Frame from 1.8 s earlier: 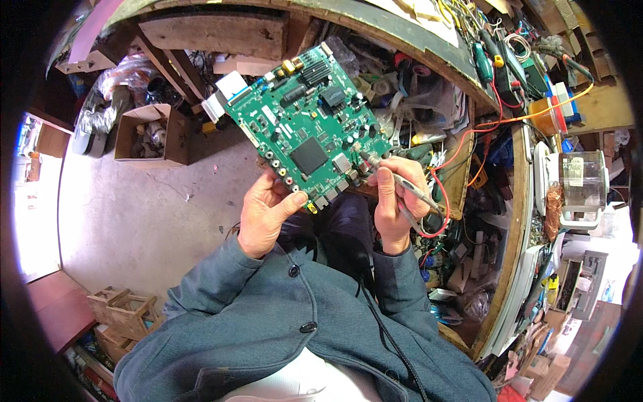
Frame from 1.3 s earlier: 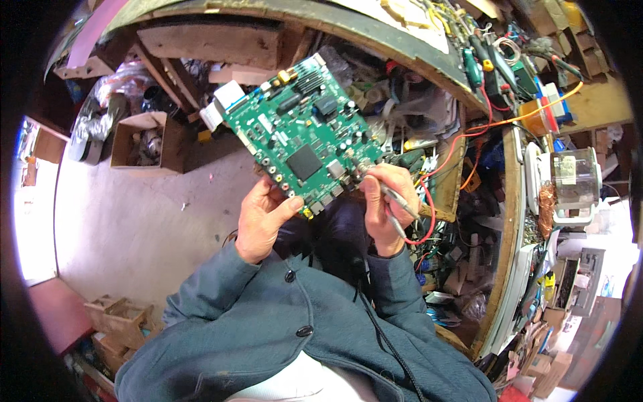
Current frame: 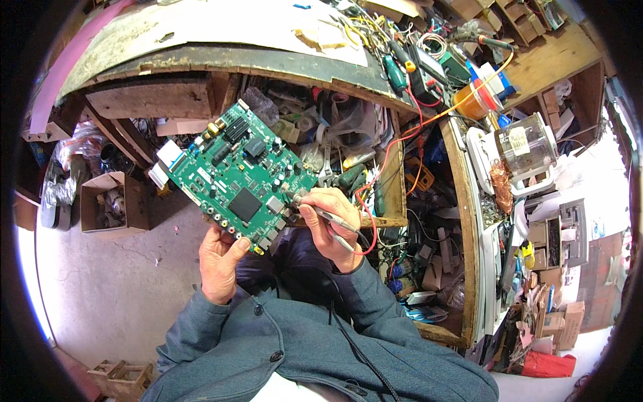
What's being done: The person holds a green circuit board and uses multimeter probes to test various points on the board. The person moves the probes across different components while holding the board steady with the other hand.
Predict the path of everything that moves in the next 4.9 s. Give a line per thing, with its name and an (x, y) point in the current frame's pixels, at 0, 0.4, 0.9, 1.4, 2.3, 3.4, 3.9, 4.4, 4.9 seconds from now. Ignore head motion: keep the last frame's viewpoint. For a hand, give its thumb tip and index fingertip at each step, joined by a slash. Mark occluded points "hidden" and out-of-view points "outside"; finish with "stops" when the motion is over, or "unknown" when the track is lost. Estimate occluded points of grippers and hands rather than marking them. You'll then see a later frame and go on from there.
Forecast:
pair of multimeter probes: (328, 221) (332, 222) (337, 222) (330, 227) (327, 226) (333, 224) (341, 213) stops
right hand: (299, 207)/(306, 200) (304, 205)/(307, 199) (308, 203)/(312, 198) (300, 209)/(307, 201) (298, 212)/(304, 202) (303, 209)/(309, 200) (322, 202)/(321, 196) stops

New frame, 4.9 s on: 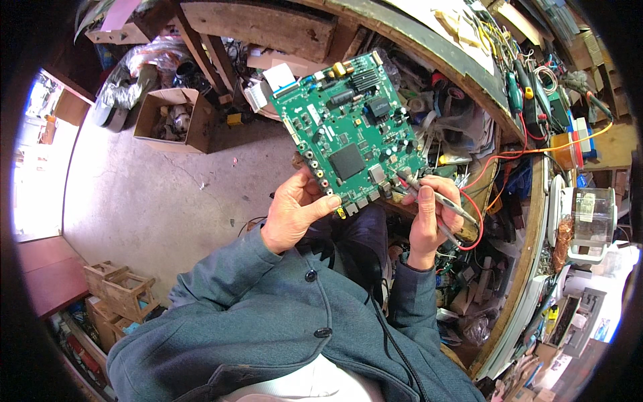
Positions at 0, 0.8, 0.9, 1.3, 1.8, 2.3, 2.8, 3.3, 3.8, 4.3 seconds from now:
green circuit board: (348, 131) (348, 132) (347, 131) (348, 132) (351, 132) (344, 122) stops
pair of multimeter probes: (437, 206) (438, 206) (440, 207) (441, 204) (448, 205) (460, 210) (464, 215) stops
right hand: (424, 188)/(424, 182) (424, 188)/(424, 183) (426, 188)/(427, 182) (430, 187)/(431, 180) (442, 188)/(439, 181) (461, 200)/(457, 193) stops

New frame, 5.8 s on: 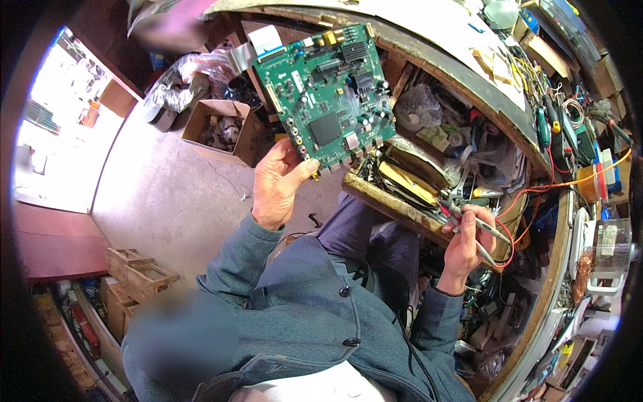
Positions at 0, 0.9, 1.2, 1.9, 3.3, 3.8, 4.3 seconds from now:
green circuit board: (325, 98) (345, 99) (387, 125) (306, 83) (297, 104) (296, 99) (291, 78)
left hand: (315, 165)/(308, 136) (315, 170)/(304, 143) (325, 177)/(328, 152) (289, 150)/(279, 125) (257, 146)/(262, 133) (262, 145)/(265, 127) (269, 141)/(262, 114)

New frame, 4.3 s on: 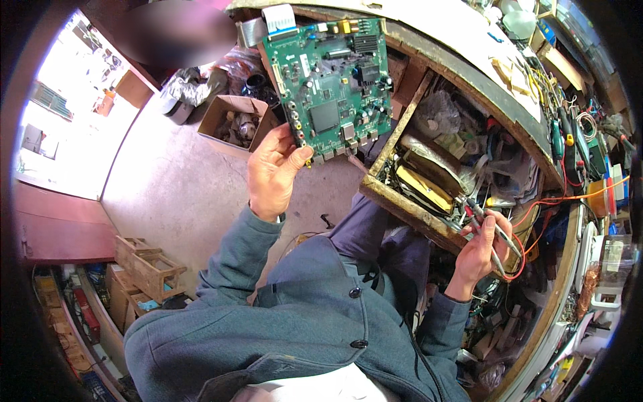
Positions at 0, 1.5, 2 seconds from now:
green circuit board: (331, 88) (412, 162) (403, 164)
left hand: (307, 151)/(299, 122) (351, 203)/(371, 184) (356, 209)/(372, 195)
right hand: (492, 218)/(490, 210) (511, 226)/(511, 217) (513, 225)/(513, 215)

